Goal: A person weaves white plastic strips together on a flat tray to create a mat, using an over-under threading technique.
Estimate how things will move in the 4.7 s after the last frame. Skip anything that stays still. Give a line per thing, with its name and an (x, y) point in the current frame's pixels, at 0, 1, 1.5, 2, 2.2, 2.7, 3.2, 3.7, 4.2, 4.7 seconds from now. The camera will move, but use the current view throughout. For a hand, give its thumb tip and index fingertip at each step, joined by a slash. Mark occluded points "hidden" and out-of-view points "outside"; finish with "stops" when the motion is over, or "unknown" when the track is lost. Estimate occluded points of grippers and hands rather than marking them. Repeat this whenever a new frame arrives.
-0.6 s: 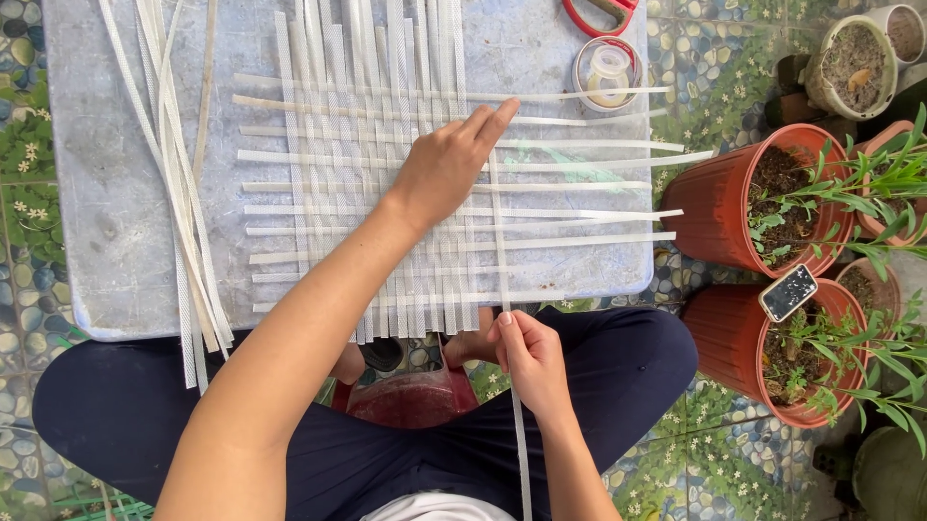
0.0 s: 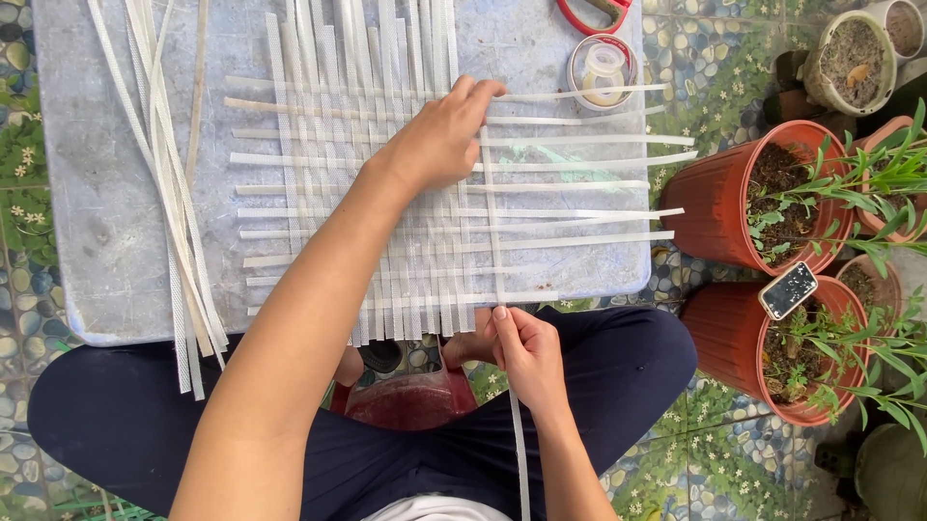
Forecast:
white plastic weaving strip: (503, 326) (498, 307) (497, 307) (496, 304) (496, 290) (493, 267) (490, 226) (483, 168) (478, 151) (475, 147)
left hand: (463, 144)/(502, 94) (457, 133)/(489, 75) (454, 94)/(455, 113) (453, 98)/(465, 98) (465, 99)/(469, 96) (434, 81)/(460, 41) (434, 81)/(461, 44) (461, 78)/(463, 54) (483, 101)/(456, 39) (484, 105)/(463, 45)
right hand: (498, 309)/(490, 346) (499, 325)/(487, 356) (500, 350)/(487, 381) (498, 344)/(498, 384) (497, 331)/(496, 367) (499, 353)/(508, 397) (498, 374)/(496, 407) (491, 322)/(486, 356) (490, 330)/(489, 368) (495, 329)/(483, 351)

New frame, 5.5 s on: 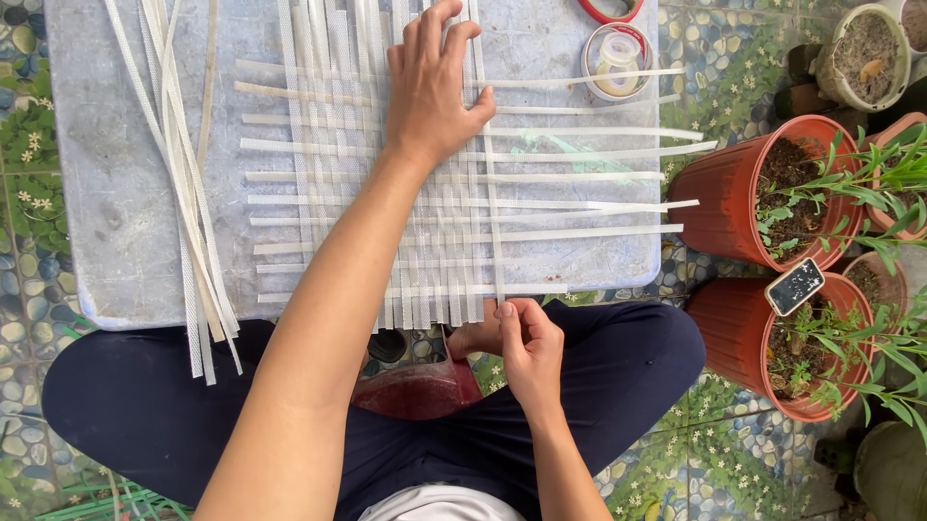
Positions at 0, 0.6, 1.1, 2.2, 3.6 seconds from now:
left hand: (486, 90)/(474, 39) (490, 96)/(475, 43) (479, 90)/(479, 54) (483, 178)/(456, 117) (480, 292)/(471, 225)
right hand: (506, 306)/(498, 321) (493, 307)/(488, 317) (492, 308)/(495, 323) (493, 309)/(489, 343) (480, 315)/(470, 321)

